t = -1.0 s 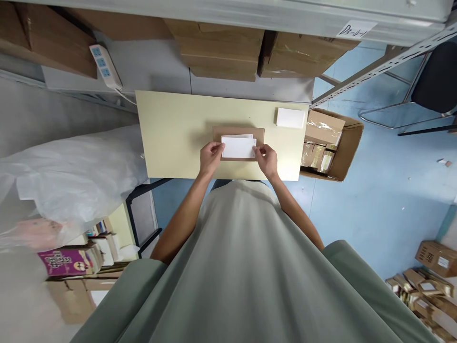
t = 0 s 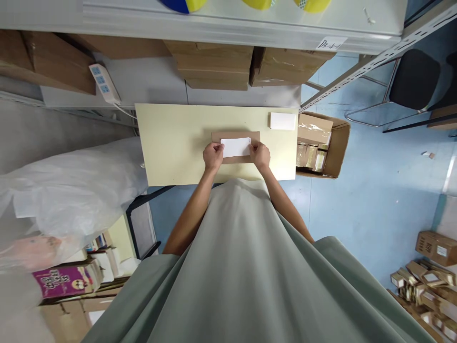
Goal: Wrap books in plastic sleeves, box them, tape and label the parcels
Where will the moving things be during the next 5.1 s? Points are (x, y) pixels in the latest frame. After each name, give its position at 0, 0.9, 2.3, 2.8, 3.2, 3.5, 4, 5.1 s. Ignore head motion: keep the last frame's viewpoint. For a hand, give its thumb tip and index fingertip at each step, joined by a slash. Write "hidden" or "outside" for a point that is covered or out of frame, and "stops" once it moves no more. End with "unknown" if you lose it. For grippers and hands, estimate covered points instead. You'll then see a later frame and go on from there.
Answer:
left hand: (222, 144)/(222, 147) (222, 145)/(222, 148) (222, 146)/(223, 148) (221, 148)/(222, 148) (225, 157)/(220, 150) stops
right hand: (250, 146)/(249, 149) (249, 151)/(250, 154) (230, 153)/(231, 154) (224, 138)/(229, 145) (224, 152)/(228, 147) (224, 139)/(228, 149) (250, 152)/(252, 159) (253, 156)/(259, 152)

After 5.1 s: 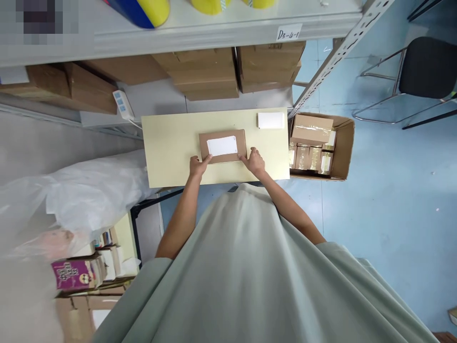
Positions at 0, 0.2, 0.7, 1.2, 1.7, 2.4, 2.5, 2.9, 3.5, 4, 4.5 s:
small brown cardboard box: (223, 146) (225, 150) (251, 175) (264, 171) (262, 173) (325, 164) (327, 164) (330, 161) (340, 154) (342, 137) (339, 137)
white shipping label: (222, 146) (224, 150) (250, 175) (265, 174) (267, 173) (333, 163) (335, 163) (338, 159) (349, 151) (352, 133) (350, 132)
right hand: (240, 155)/(249, 151) (243, 158)/(249, 156) (268, 186)/(266, 186) (285, 172)/(285, 169) (286, 171)/(285, 171) unknown

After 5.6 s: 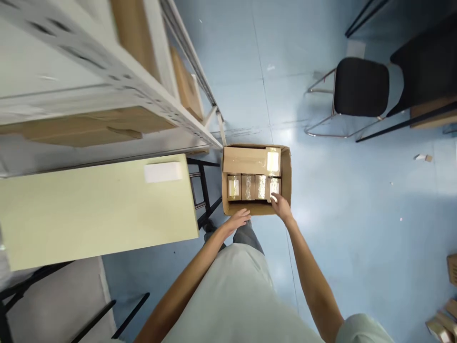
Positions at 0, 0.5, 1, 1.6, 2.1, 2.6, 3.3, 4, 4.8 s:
left hand: (254, 216)/(251, 207) (144, 285)/(169, 246) outside outside outside outside outside outside outside
right hand: (272, 198)/(269, 194) (198, 231)/(204, 220) outside/(44, 334) outside outside outside outside outside outside

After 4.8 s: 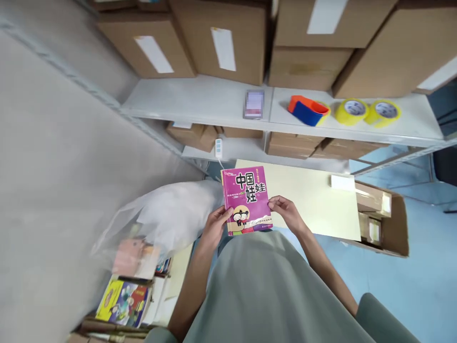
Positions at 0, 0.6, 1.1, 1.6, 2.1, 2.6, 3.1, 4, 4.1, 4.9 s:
purple cartoon book: (247, 199) (282, 185) (286, 185) (287, 198) (281, 194) (279, 197) (279, 196) (274, 203) (273, 201) (275, 197)
left hand: (235, 208)/(237, 207) (276, 189)/(270, 189) (292, 209)/(288, 200) (272, 204)/(266, 201) (275, 204)/(268, 195) (286, 211)/(280, 198) (260, 198)/(255, 196) (259, 204)/(254, 196) (257, 201)/(254, 195) (257, 199)/(252, 190)
right hand: (269, 204)/(268, 204) (303, 188)/(297, 191) (284, 187)/(283, 192) (301, 196)/(286, 192) (295, 188)/(287, 181) (286, 198)/(276, 193) (295, 192)/(282, 186) (286, 200)/(278, 187) (287, 199)/(279, 181) (291, 198)/(284, 190)

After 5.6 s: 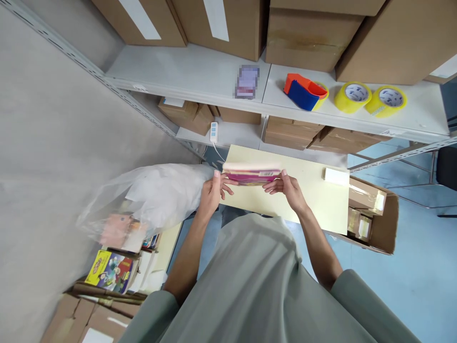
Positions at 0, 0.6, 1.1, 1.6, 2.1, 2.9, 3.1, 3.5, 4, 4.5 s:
purple cartoon book: (251, 175) (267, 171) (255, 186) (245, 186) (244, 165) stops
translucent plastic sleeve: hidden hidden hidden hidden hidden hidden hidden (155, 194) (114, 202) (124, 182)
left hand: (224, 170)/(235, 179) (259, 192)/(266, 189) (250, 188)/(249, 177) (236, 183)/(236, 179) (227, 170)/(232, 166) (145, 195)/(149, 187) (154, 195)/(164, 191) (149, 196)/(154, 197) (106, 196)/(114, 199) (107, 184)/(116, 174)
right hand: (283, 169)/(268, 181) (262, 178)/(264, 177) (263, 185)/(264, 184) (251, 184)/(255, 184) (247, 167)/(251, 167) (155, 182)/(167, 182) (142, 187)/(154, 187) (132, 193)/(139, 193) (121, 199)/(118, 196) (120, 169)/(139, 174)

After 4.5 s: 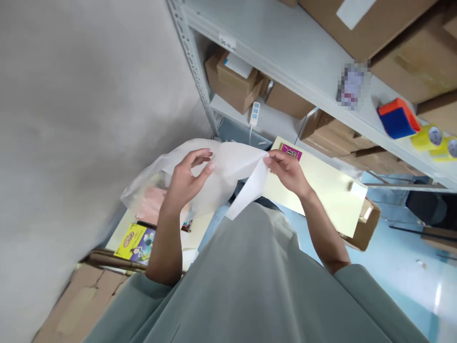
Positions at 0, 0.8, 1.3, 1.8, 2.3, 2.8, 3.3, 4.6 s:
translucent plastic sleeve: (251, 171) (332, 185) (324, 185) (315, 183) (314, 186) (312, 186) (318, 189) (317, 187)
left hand: (215, 164)/(211, 151) (310, 168)/(309, 163) (311, 169)/(312, 163) (296, 176)/(301, 171) (297, 185)/(296, 186) (297, 184)/(297, 183) (311, 179)/(308, 179) (300, 191)/(297, 187)
right hand: (265, 159)/(259, 164) (362, 185)/(336, 183) (325, 204)/(319, 197) (332, 197)/(330, 194) (326, 194)/(324, 189) (311, 192)/(306, 190) (316, 191)/(315, 186) (321, 206)/(323, 199)

